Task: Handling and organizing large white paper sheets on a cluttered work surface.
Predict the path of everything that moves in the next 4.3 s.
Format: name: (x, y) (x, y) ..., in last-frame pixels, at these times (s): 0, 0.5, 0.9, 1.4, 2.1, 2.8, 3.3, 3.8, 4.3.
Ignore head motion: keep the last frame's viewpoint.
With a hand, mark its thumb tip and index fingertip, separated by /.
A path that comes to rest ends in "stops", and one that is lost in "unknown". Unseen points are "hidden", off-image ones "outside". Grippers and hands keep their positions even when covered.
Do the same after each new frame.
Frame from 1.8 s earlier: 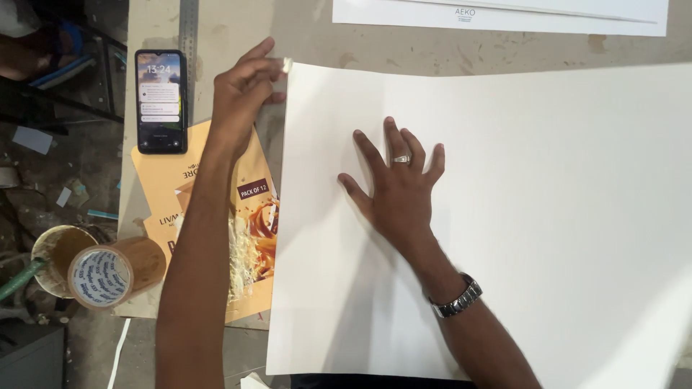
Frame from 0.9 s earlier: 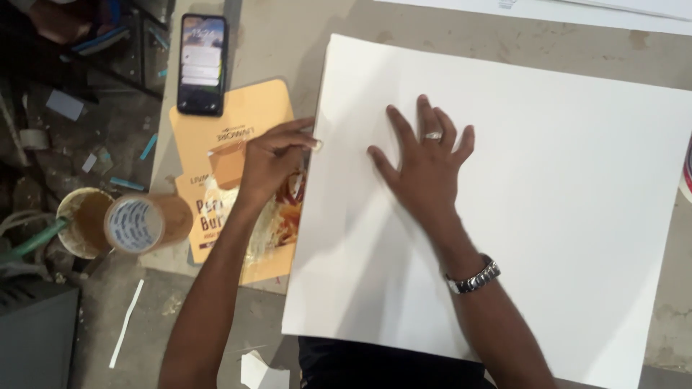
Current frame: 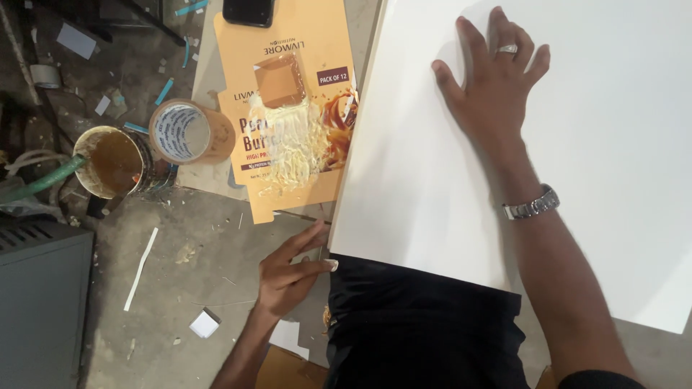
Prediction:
left hand: (324, 262)/(333, 260) (322, 251)/(329, 250) (316, 230)/(333, 222) (367, 12)/outside outside (356, 45)/(375, 37) (322, 231)/(339, 232) (323, 257)/(333, 248) (411, 269)/(436, 218)
right hand: (436, 68)/(465, 23) (441, 71)/(466, 23) (440, 64)/(470, 19) (430, 62)/(459, 17) (426, 69)/(456, 21) (427, 69)/(458, 22) (442, 72)/(474, 26) (441, 73)/(467, 35) (463, 98)/(469, 73)

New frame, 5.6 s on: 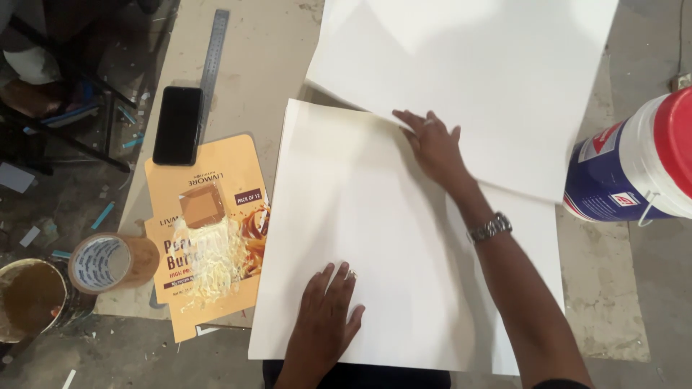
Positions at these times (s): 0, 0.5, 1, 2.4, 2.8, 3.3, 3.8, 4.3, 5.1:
white sheet with black AMBER print: (465, 76) (450, 70) (461, 33) (437, 31) (441, 27) (439, 27) (438, 32) (437, 36) (440, 42)
right hand: (403, 130)/(397, 112) (401, 96)/(404, 91) (383, 102)/(401, 75) (390, 99)/(406, 77) (391, 97)/(406, 76) (395, 83)/(402, 76) (395, 99)/(398, 83) (393, 107)/(397, 83) (400, 104)/(400, 83)

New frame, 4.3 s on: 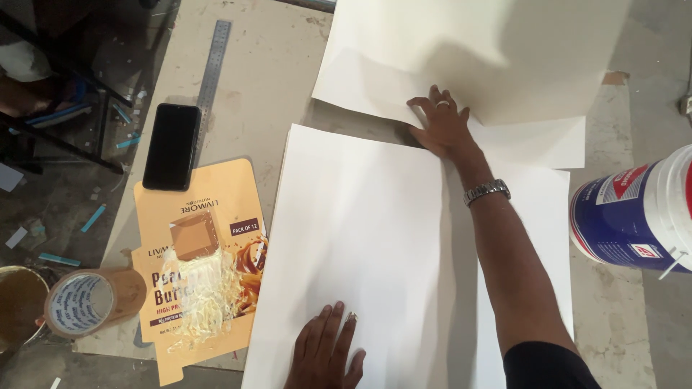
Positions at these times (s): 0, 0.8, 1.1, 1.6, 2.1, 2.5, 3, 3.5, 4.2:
large white paper sheets: (413, 276) (413, 276) (413, 276) (413, 276) (413, 276) (436, 245) (436, 359) (416, 338) (413, 273)
white sheet with black AMBER print: (463, 65) (466, 72) (467, 71) (480, 139) stops
left hand: (359, 351)/(350, 317) (357, 355)/(350, 321) (358, 356)/(350, 322) (362, 352)/(352, 314) (342, 355)/(315, 314) (275, 384)/(225, 360) unknown
right hand: (406, 129)/(412, 104) (413, 127)/(415, 104) (413, 128)/(415, 105) (404, 131)/(408, 125) (507, 288)/(537, 270) (578, 353)/(587, 375) (599, 331)/(624, 341) (529, 317)/(574, 306) (537, 333)/(584, 317)

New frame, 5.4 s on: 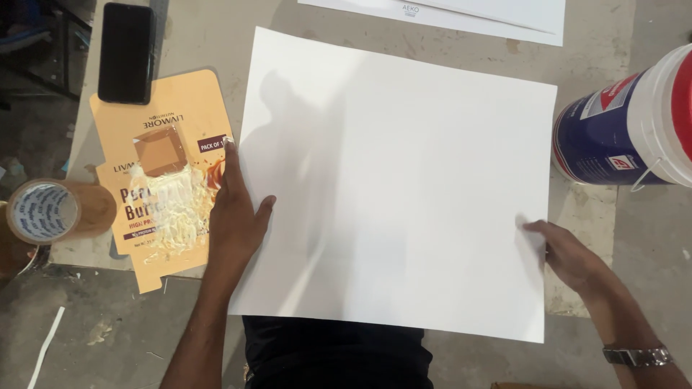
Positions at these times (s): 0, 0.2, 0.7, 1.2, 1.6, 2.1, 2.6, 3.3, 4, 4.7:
large white paper sheets: (395, 186) (398, 185) (397, 182) (396, 182) (389, 189) (400, 190) (409, 183) (401, 190) (405, 200) (405, 200)
left hand: (272, 200)/(225, 146) (273, 199)/(226, 148) (274, 196)/(226, 147) (271, 197)/(222, 149) (266, 196)/(211, 142) (265, 226)/(207, 168) (241, 311)/(237, 247) (242, 312)/(220, 251) (185, 207)/(161, 183) (185, 258)/(179, 244)
right hand: (529, 225)/(520, 233) (524, 221)/(523, 230) (520, 246)/(514, 217) (516, 240)/(509, 209) (509, 213)/(509, 221) (523, 220)/(529, 231) (509, 226)/(528, 213) (287, 153)/(287, 147) (301, 155)/(305, 126) (301, 156)/(304, 126)

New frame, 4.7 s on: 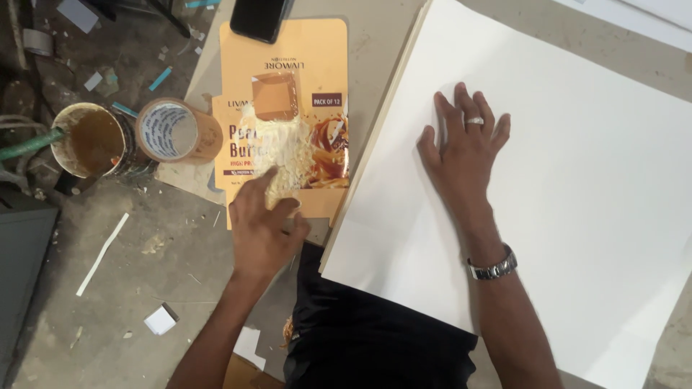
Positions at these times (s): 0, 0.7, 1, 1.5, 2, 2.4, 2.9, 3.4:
left hand: (296, 216)/(292, 200) (367, 77)/(386, 43) (410, 36)/(421, 15) (419, 48)/(413, 6) (417, 49)/(417, 14) (413, 41)/(423, 21) (408, 46)/(416, 33) (395, 57)/(407, 48)
right hand: (429, 133)/(441, 100) (424, 122)/(446, 85) (423, 127)/(441, 86) (426, 123)/(444, 82) (425, 127)/(444, 86) stops

